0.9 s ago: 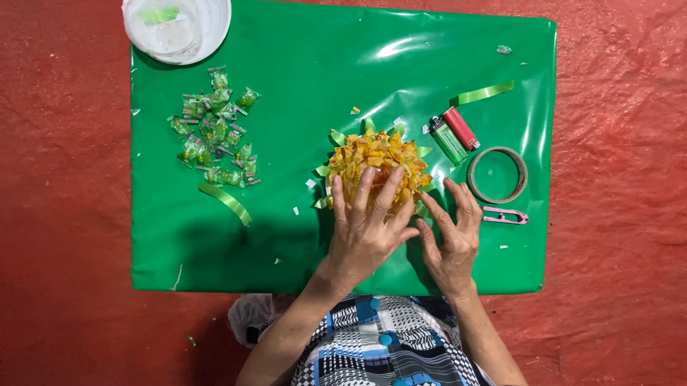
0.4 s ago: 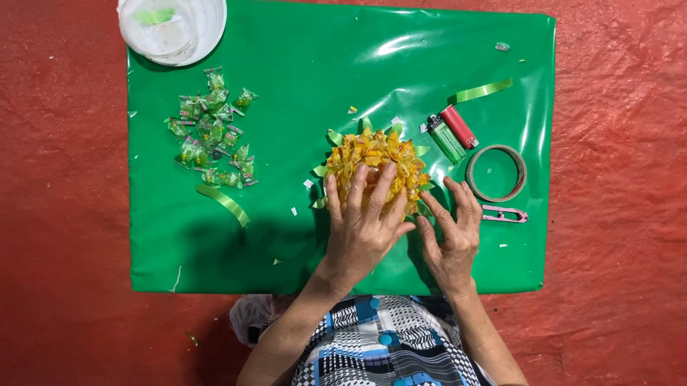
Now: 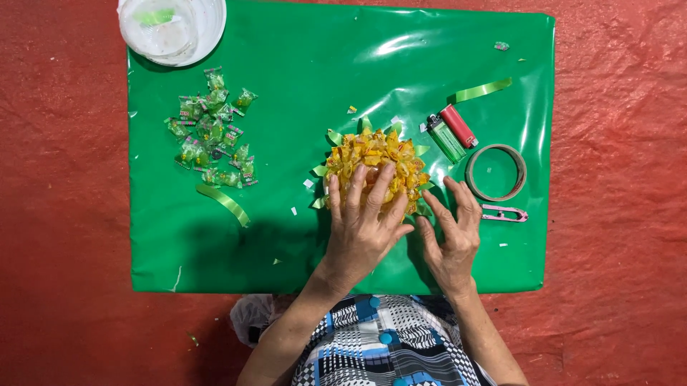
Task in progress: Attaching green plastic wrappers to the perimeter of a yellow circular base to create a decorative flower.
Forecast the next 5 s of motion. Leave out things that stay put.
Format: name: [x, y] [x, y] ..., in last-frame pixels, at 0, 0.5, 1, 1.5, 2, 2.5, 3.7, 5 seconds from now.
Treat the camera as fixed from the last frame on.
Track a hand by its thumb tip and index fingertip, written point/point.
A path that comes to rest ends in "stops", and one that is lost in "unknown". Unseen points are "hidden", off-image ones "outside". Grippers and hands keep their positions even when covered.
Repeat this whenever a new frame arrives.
left hand: [414, 223]/[405, 194] [274, 178]/[277, 152] [285, 178]/[290, 152] [299, 215]/[277, 184] [319, 195]/[323, 182] [324, 199]/[329, 189] [319, 187]/[332, 164] [324, 174]/[334, 149]
right hand: [419, 214]/[423, 192] [467, 213]/[472, 181] [446, 205]/[445, 171] [433, 164]/[435, 134] [426, 167]/[429, 136] stops

